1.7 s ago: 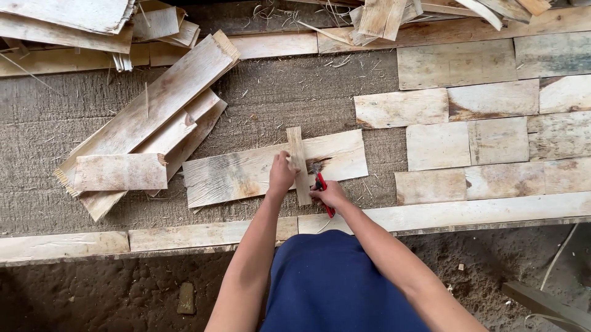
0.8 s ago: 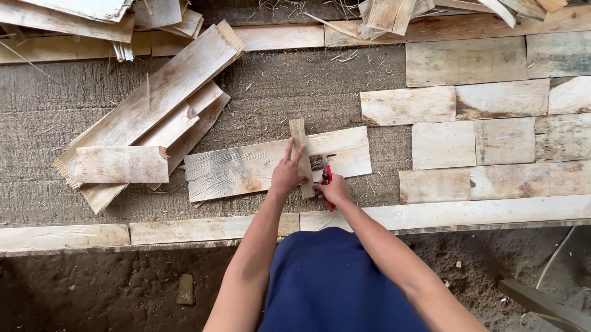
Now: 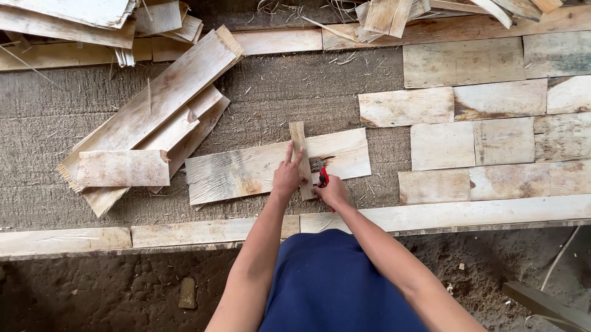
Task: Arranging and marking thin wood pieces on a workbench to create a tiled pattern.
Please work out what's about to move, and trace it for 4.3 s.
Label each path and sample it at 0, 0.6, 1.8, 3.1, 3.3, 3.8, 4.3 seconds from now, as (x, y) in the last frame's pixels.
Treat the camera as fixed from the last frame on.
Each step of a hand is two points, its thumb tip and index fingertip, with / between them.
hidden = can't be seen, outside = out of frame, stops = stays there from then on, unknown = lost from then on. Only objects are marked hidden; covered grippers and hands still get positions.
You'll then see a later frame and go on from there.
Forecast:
red utility knife: (324, 177) (328, 181) (322, 178) (324, 178) (322, 178) (315, 149) (307, 149)
right hand: (315, 188)/(318, 186) (315, 189)/(318, 188) (312, 195)/(319, 191) (314, 195)/(320, 190) (312, 193)/(320, 190) (309, 159)/(316, 159) (301, 159)/(309, 161)

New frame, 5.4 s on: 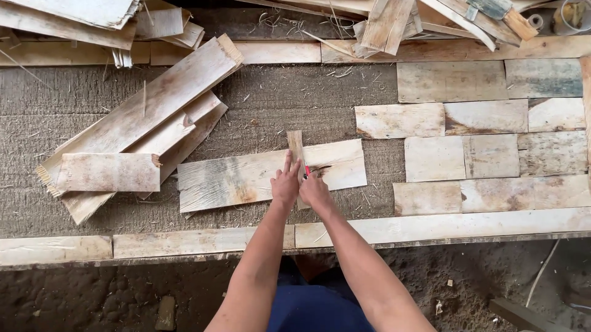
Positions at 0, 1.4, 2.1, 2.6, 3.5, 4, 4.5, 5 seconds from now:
red utility knife: (307, 172) (323, 189) (307, 158) (306, 160) (311, 193) (314, 210) (319, 190) (310, 159)
right hand: (301, 181)/(308, 183) (319, 200)/(323, 199) (303, 166)/(310, 168) (299, 169)/(306, 172) (306, 201)/(313, 205) (309, 217)/(316, 220) (313, 196)/(318, 203) (305, 166)/(313, 170)

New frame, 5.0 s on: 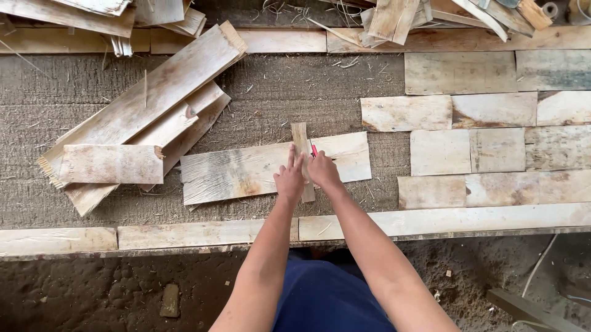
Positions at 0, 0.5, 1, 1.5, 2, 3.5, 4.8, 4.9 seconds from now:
red utility knife: (314, 150) (312, 144) (309, 147) (312, 164) (318, 189) (315, 151) (321, 191) (321, 197)
right hand: (309, 158)/(317, 162) (308, 155)/(315, 160) (301, 157)/(310, 163) (304, 170)/(312, 175) (306, 191)/(315, 197) (307, 159)/(315, 165) (310, 193)/(317, 199) (311, 198)/(316, 203)

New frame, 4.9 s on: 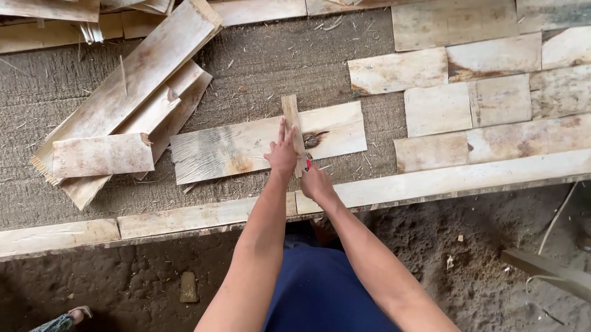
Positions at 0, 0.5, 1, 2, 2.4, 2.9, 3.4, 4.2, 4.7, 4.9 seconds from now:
red utility knife: (308, 164) (329, 188) (352, 195) (289, 174) (289, 172) (263, 215) stops
narrow wooden strip: (295, 136) (294, 134) (296, 129) (261, 88) stops
long veneer sheet with a dark knot: (269, 143) (269, 143) (269, 143) (269, 143) (262, 143) (257, 146) (246, 165) (248, 160) stops
left hand: (296, 155)/(294, 129) (299, 155)/(294, 128) (301, 160)/(285, 139) (281, 128)/(279, 116) (284, 125)/(282, 118) (293, 118)/(284, 121) (279, 121)/(269, 137) (274, 118)/(265, 134) stops
right hand: (303, 169)/(310, 174) (312, 183)/(315, 192) (335, 176)/(332, 182) (307, 185)/(301, 176) (296, 188)/(300, 173) (315, 126)/(314, 123) (290, 113)/(301, 130) (291, 105)/(299, 124) (287, 104)/(297, 124) (286, 104)/(297, 124)

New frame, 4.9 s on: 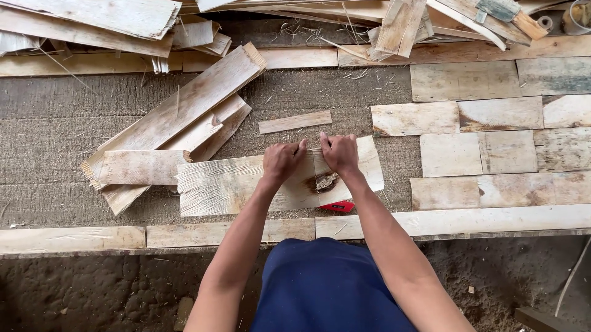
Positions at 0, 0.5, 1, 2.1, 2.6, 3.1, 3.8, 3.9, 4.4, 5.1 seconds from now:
red utility knife: (339, 207) (339, 207) (339, 207) (339, 207) (339, 207) (322, 198) (312, 141) (300, 135) (277, 115) (279, 114)
long veneer sheet with a dark knot: (281, 177) (274, 180) (261, 179) (272, 167) (264, 169) (266, 172) (274, 174) stops
left hand: (306, 145)/(295, 157) (303, 142)/(293, 155) (287, 133)/(282, 151) (296, 141)/(292, 133) (295, 146)/(288, 148) (295, 147)/(287, 149) (297, 157)/(293, 141) (297, 161)/(292, 144) stops
right hand: (320, 136)/(327, 154) (320, 134)/(326, 150) (303, 162)/(312, 170) (312, 154)/(319, 169) (319, 153)/(317, 161) (323, 217)/(326, 200) (321, 168)/(326, 174) (313, 163)/(318, 170) (297, 156)/(306, 160) (298, 156)/(306, 159)

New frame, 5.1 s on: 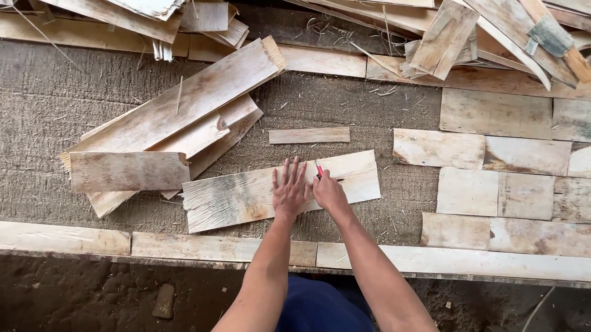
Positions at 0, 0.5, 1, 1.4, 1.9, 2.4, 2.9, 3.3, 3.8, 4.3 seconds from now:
red utility knife: (320, 172) (319, 173) (318, 172) (318, 175) (319, 181) (322, 188) (324, 197) (327, 202) (327, 211) (336, 215)
left hand: (307, 182)/(305, 162) (308, 182)/(306, 162) (307, 182)/(307, 162) (305, 184)/(306, 161) (307, 182)/(306, 160) (307, 181)/(306, 161) (308, 181)/(306, 161) (313, 194)/(315, 174) (307, 195)/(315, 175) (318, 199)/(316, 175)
right hand: (314, 180)/(321, 183) (310, 184)/(317, 186) (311, 179)/(319, 181) (309, 185)/(318, 187) (310, 191)/(318, 194) (314, 196)/(321, 198) (316, 209)/(323, 208) (319, 209)/(326, 210) (318, 219)/(325, 221) (328, 218)/(330, 221)

